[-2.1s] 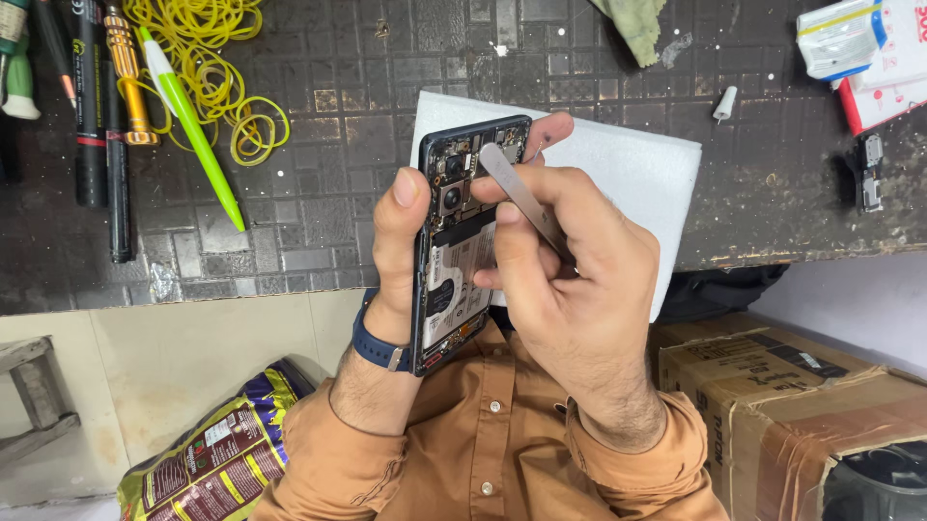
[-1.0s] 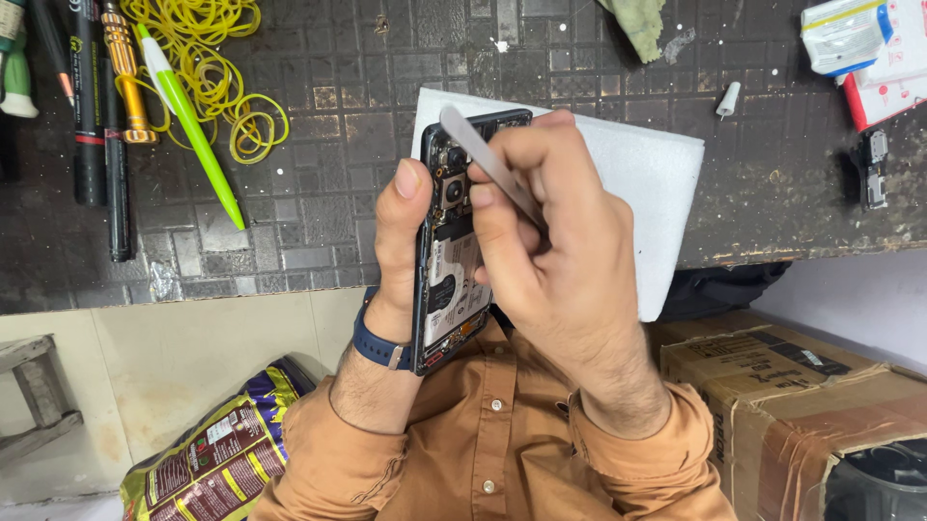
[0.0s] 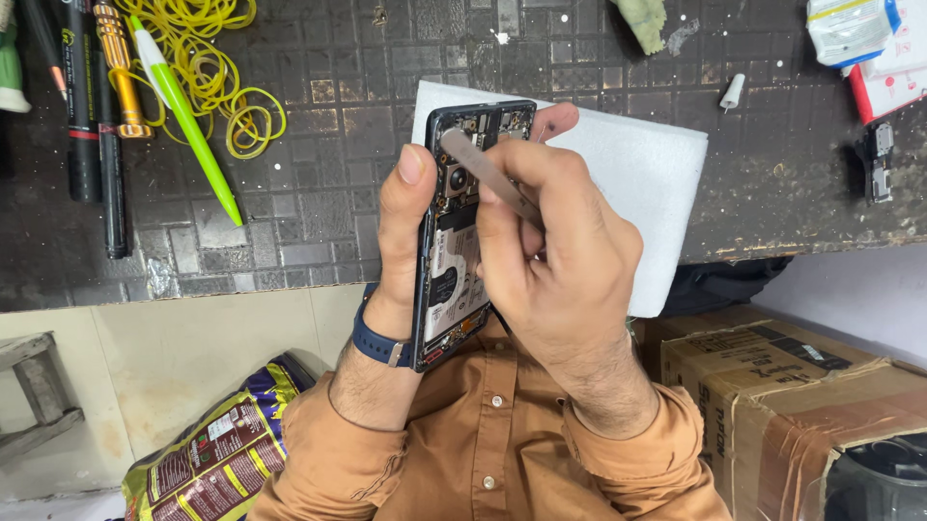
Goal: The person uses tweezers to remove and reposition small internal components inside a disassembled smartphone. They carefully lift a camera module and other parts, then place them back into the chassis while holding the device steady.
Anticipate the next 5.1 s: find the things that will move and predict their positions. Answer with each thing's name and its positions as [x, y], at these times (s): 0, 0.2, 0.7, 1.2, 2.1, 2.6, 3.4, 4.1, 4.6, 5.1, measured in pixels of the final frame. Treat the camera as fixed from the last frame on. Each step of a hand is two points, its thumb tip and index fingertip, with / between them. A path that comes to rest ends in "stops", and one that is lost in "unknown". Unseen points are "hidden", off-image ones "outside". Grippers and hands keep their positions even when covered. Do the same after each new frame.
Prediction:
disassembled smartphone: [463, 236] [463, 238] [471, 235] [474, 231] [482, 235] [481, 234] stops
metal tweezers: [501, 188] [494, 177] [571, 137] [713, 174] [564, 261] [571, 275] [578, 270] [539, 284] [550, 281] [553, 263]
left hand: [403, 151]/[521, 176] [404, 139]/[512, 178] [401, 149]/[528, 135] [395, 123]/[544, 134] [402, 125]/[545, 132] [405, 133]/[541, 147] [413, 135]/[528, 145] [403, 134]/[542, 130] [402, 132]/[547, 135] [406, 129]/[531, 133]
right hand: [490, 183]/[502, 170] [487, 188]/[503, 164] [539, 176]/[540, 152] [688, 166]/[680, 155] [544, 248]/[548, 244] [549, 251]/[562, 246] [533, 238]/[543, 232] [498, 247]/[517, 254] [512, 253]/[539, 248] [515, 242]/[538, 234]

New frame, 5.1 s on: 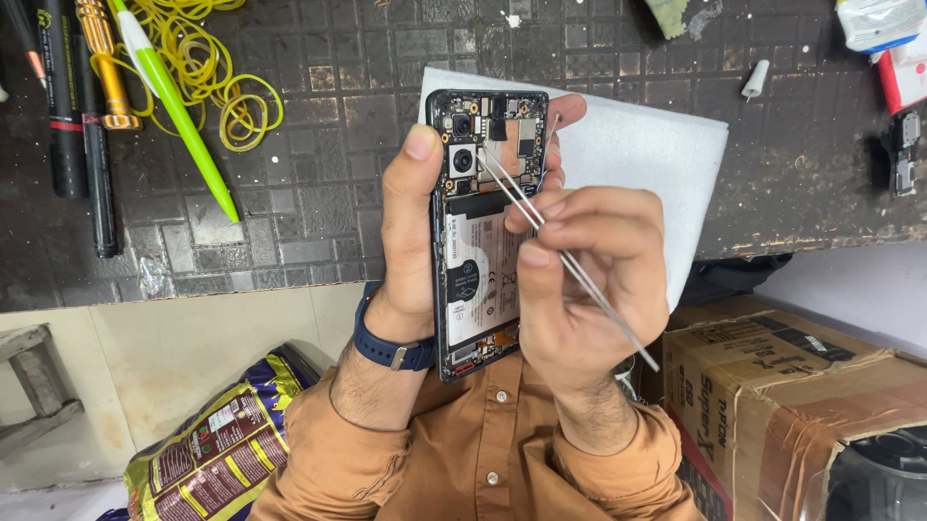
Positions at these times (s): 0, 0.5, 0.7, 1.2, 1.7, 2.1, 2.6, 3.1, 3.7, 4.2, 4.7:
disassembled smartphone: [484, 232] [485, 232] [486, 232] [484, 233] [485, 231] [486, 230] [469, 221] [472, 212] [473, 212] [469, 215] [467, 228]
metal tweezers: [569, 262] [618, 207] [622, 205] [621, 197] [623, 176] [630, 170] outside outside outside outside [742, 350]
square camera module: [462, 161] [462, 161] [462, 161] [462, 163] [466, 162] [481, 163] [865, 100] outside outside stops
left hand: [412, 117]/[544, 120] [414, 126]/[568, 126] [409, 125]/[565, 118] [410, 123]/[561, 116] [409, 124]/[570, 114] [409, 120]/[567, 113] [384, 118]/[534, 106] [412, 103]/[534, 96] [386, 104]/[539, 94] [374, 104]/[546, 98] [378, 87]/[527, 96]
right hand: [529, 240]/[553, 231] [593, 192]/[591, 191] [597, 186]/[596, 186] [595, 177]/[598, 182] [611, 160]/[598, 174] [629, 150]/[608, 160] outside/[925, 186] outside outside outside/[849, 283] [546, 351]/[543, 323]

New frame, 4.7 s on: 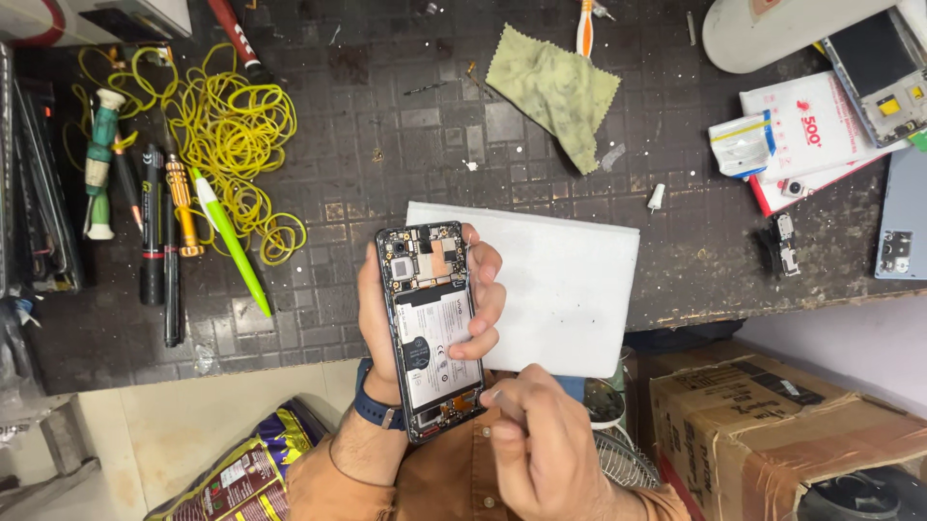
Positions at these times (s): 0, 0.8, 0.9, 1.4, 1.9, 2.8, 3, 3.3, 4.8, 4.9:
disassembled smartphone: [432, 329] [439, 344] [433, 348] [429, 362] [480, 309] [472, 311] stops
metal tweezers: [622, 417] [479, 459] [470, 468] [468, 473] [559, 396] [535, 384] stops
left hand: [367, 235]/[469, 236] [361, 313]/[435, 266] [354, 324]/[435, 272] [356, 365]/[425, 284] [479, 279]/[468, 230] [469, 276]/[457, 231] [466, 280]/[458, 234] [462, 281]/[457, 231] stops
right hand: [492, 418]/[495, 395] [450, 439]/[472, 416] [445, 447]/[467, 421] [443, 450]/[463, 428] [518, 368]/[530, 338] [508, 361]/[520, 328] [505, 362]/[517, 329] [503, 362]/[516, 330] [502, 359]/[514, 323] [501, 359]/[513, 323]

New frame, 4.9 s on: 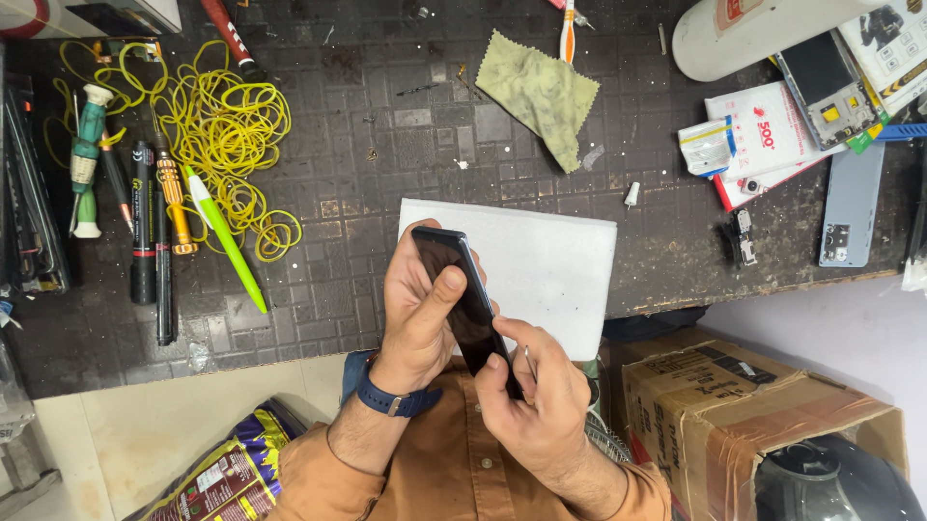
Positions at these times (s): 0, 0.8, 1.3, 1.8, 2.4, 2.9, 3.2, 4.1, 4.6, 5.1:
disassembled smartphone: [463, 305] [464, 305] [463, 305] [462, 305] [397, 321] [385, 319] [385, 317] [383, 317] [394, 318] [403, 314]
metal tweezers: [530, 368] [529, 368] [527, 367] [524, 371] [568, 390] [491, 414] [484, 425] [480, 429] [490, 424] [497, 420]
left hand: [456, 272]/[448, 230] [456, 271]/[447, 225] [455, 271]/[449, 228] [452, 270]/[444, 227] [331, 277]/[396, 240] [317, 277]/[391, 242] [302, 281]/[392, 247] [308, 270]/[395, 244] [317, 283]/[403, 247] [334, 281]/[411, 238]
right hand: [497, 352]/[509, 316] [500, 351]/[509, 318] [498, 351]/[508, 317] [498, 352]/[507, 316] [520, 379]/[538, 349] [451, 385]/[464, 365] [460, 379]/[459, 366] [449, 383]/[452, 372] [455, 381]/[464, 368] [473, 369]/[474, 361]

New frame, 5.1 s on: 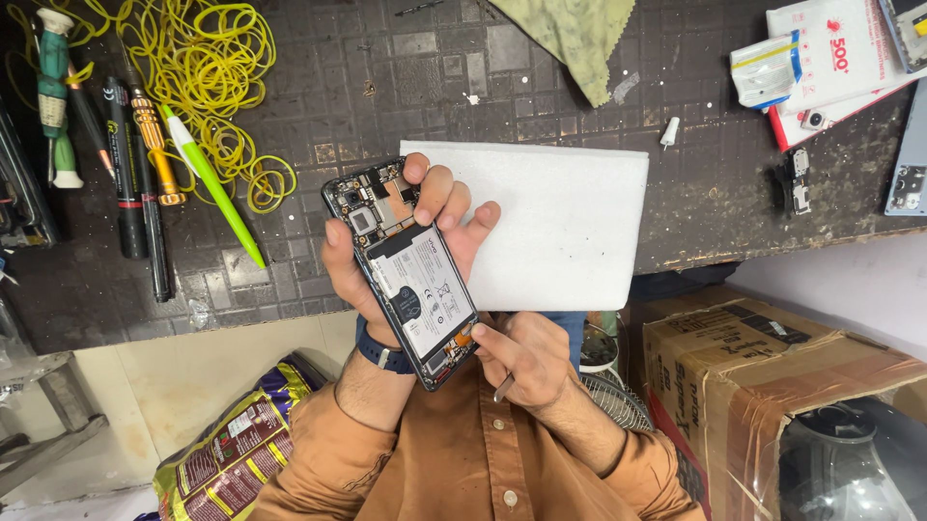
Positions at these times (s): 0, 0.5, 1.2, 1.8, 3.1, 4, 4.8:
disassembled smartphone: [404, 272] [460, 260] [427, 258] [429, 264] [496, 345] [514, 342] [531, 380]
metal tweezers: [505, 386] [531, 369] [533, 374] [544, 327] [684, 293] [708, 268] [718, 266]
white foam pad: [520, 226] [520, 226] [520, 226] [530, 224] [516, 196] stops
left hand: [323, 234]/[412, 187] [408, 227]/[431, 177] [343, 205]/[462, 128] [334, 196]/[461, 134] [427, 285]/[546, 195] [469, 279]/[560, 219] [513, 305]/[583, 319]
right hand: [481, 332]/[481, 324] [499, 321]/[509, 309] [493, 329]/[510, 325] [525, 300]/[542, 278] [680, 309]/[640, 272] [675, 290]/[677, 257] [600, 277]/[645, 254]

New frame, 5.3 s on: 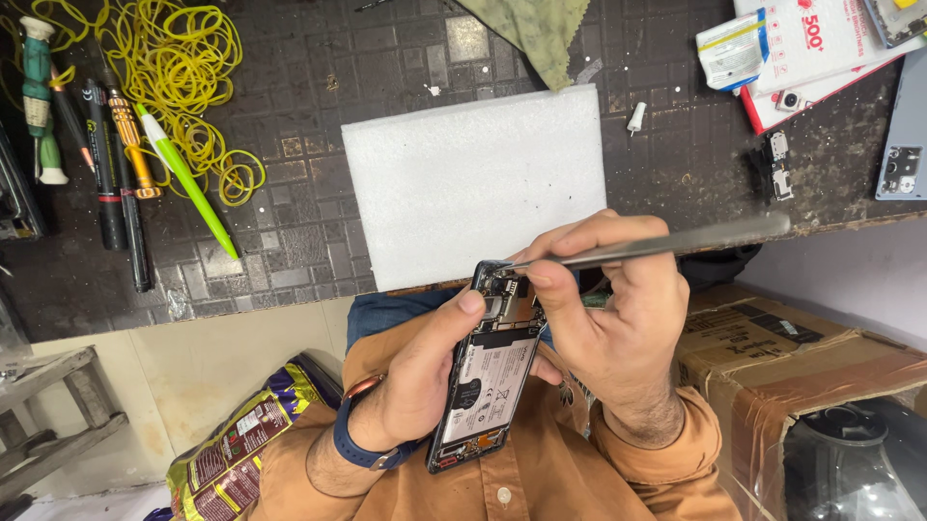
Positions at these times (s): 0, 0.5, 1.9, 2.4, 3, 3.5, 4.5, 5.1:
disassembled smartphone: [488, 365] [487, 370] [493, 359] [493, 361] [494, 362] [471, 326] [537, 172] [520, 193]
metal tweezers: [649, 246] [621, 199] [549, 162] [578, 174] [525, 170] [588, 357] [736, 155] [708, 124]
left hand: [472, 296]/[540, 296] [478, 299]/[548, 297] [479, 295]/[549, 313] [481, 300]/[545, 301] [478, 297]/[542, 296] [427, 263]/[508, 221] [573, 258]/[509, 83] [563, 262]/[498, 107]
right hand: [532, 261]/[574, 241] [533, 247]/[547, 245] [522, 238]/[528, 239] [526, 246]/[529, 242] [514, 237]/[519, 245] [553, 321]/[554, 302] [596, 227]/[623, 159] [562, 223]/[595, 163]

